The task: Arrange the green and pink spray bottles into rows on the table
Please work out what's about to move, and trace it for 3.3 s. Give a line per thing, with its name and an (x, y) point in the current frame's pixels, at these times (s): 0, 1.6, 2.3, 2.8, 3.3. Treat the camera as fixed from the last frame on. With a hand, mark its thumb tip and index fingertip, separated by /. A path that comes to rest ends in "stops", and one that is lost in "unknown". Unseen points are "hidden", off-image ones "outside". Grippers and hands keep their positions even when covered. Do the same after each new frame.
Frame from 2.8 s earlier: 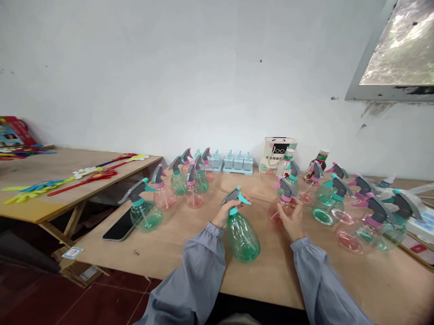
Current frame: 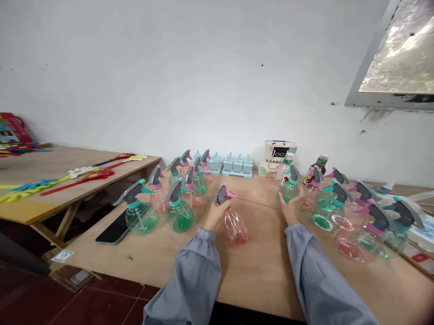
pink spray bottle: (233, 222) (234, 223) (228, 221) (231, 216) (222, 177)
green spray bottle with teal trigger: (290, 187) (276, 203) stops
left hand: (234, 201)/(232, 192) (227, 200)/(225, 198) (227, 202)/(230, 196) (237, 212)/(232, 202) (227, 183)/(218, 174)
right hand: (280, 193)/(299, 187) (268, 211)/(285, 199) stops

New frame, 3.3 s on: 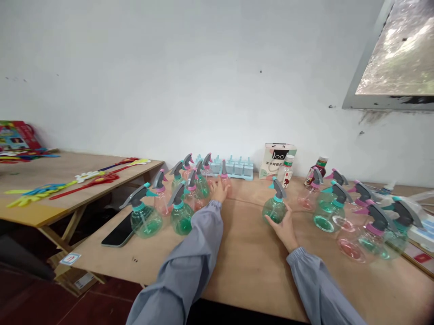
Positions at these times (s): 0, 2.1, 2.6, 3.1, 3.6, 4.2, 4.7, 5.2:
pink spray bottle: (223, 181) (224, 171) stops
green spray bottle with teal trigger: (275, 206) (237, 224) (238, 227) (231, 222) (223, 206) (221, 186) stops
pink spray bottle: (360, 239) hidden (317, 244) (311, 244) (310, 244) (294, 237) (267, 235) (240, 224)
left hand: (228, 186)/(219, 177) (235, 192)/(236, 197) (235, 193)/(237, 198) (235, 194)/(235, 199) (230, 207)/(222, 195) (226, 186)/(211, 180) (281, 228)/(264, 197) (247, 205)/(241, 193)

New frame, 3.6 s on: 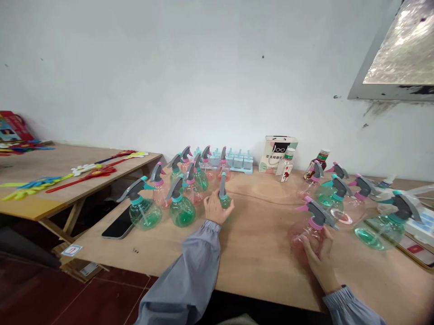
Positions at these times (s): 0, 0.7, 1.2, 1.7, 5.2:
green spray bottle with teal trigger: (223, 199) (221, 178) stops
pink spray bottle: (309, 237) (293, 230) (266, 228) (240, 217) (217, 194)
green spray bottle with teal trigger: (331, 202) (331, 202) (331, 202) (331, 202) (292, 217)
left hand: (230, 200)/(222, 188) (225, 179)/(210, 172) (281, 220)/(265, 190) (247, 198)/(241, 186) (249, 213)/(234, 197)
right hand: (302, 237)/(319, 223) (287, 242)/(303, 219) (267, 244)/(279, 221) (325, 205)/(355, 203) (279, 224)/(292, 211)

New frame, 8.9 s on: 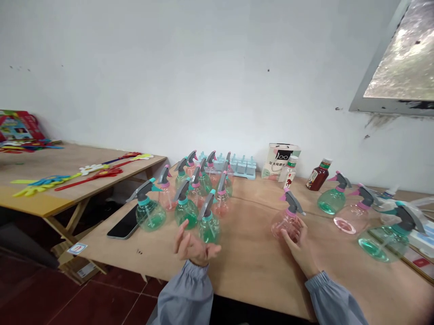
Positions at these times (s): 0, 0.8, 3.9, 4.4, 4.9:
pink spray bottle: (287, 223) (286, 225) (249, 226) (254, 219) (251, 180)
green spray bottle with teal trigger: (387, 238) (387, 238) hidden (352, 241) (313, 232)
left hand: (217, 236)/(188, 224) (222, 214)/(196, 203) (262, 217)/(253, 198) (260, 228)/(252, 212) (256, 185)/(244, 176)
right hand: (284, 230)/(295, 216) (277, 236)/(290, 222) unknown

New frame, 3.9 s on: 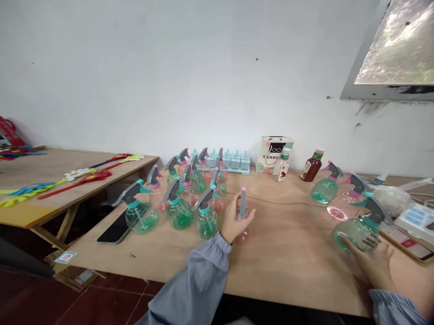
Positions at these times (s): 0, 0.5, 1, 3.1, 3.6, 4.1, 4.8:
pink spray bottle: (242, 221) (248, 215) (246, 175) (244, 167) stops
green spray bottle with teal trigger: hidden (342, 228) (305, 222) (259, 225) (262, 229) (255, 228) (249, 223)
left hand: (255, 211)/(246, 193) (254, 222)/(245, 206) (249, 179)/(237, 171) (263, 208)/(264, 193) (258, 209)/(260, 208) (256, 209)/(258, 206) (255, 208)/(258, 198)

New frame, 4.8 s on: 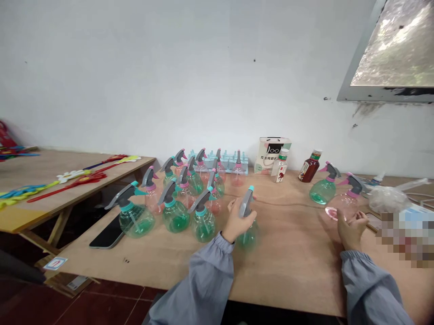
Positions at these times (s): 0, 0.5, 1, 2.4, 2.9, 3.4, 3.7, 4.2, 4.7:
green spray bottle with teal trigger: (247, 226) (246, 198) (242, 186) stops
pink spray bottle: (343, 202) (343, 201) (318, 214) (261, 228) (260, 234) (261, 236) (259, 231) (259, 233) (244, 224)
green spray bottle with pink trigger: (323, 188) (323, 188) (323, 188) hidden (299, 213) (292, 213) stops
left hand: (252, 210)/(255, 200) (250, 186)/(248, 181) (252, 184)/(235, 174) (264, 205)/(262, 202) (255, 207)/(257, 208) (251, 207)/(251, 208) (250, 206)/(251, 208) (255, 209)/(257, 211) (253, 205)/(252, 201)
right hand: (335, 209)/(357, 210) (327, 201)/(358, 203) (306, 216)/(326, 212) unknown

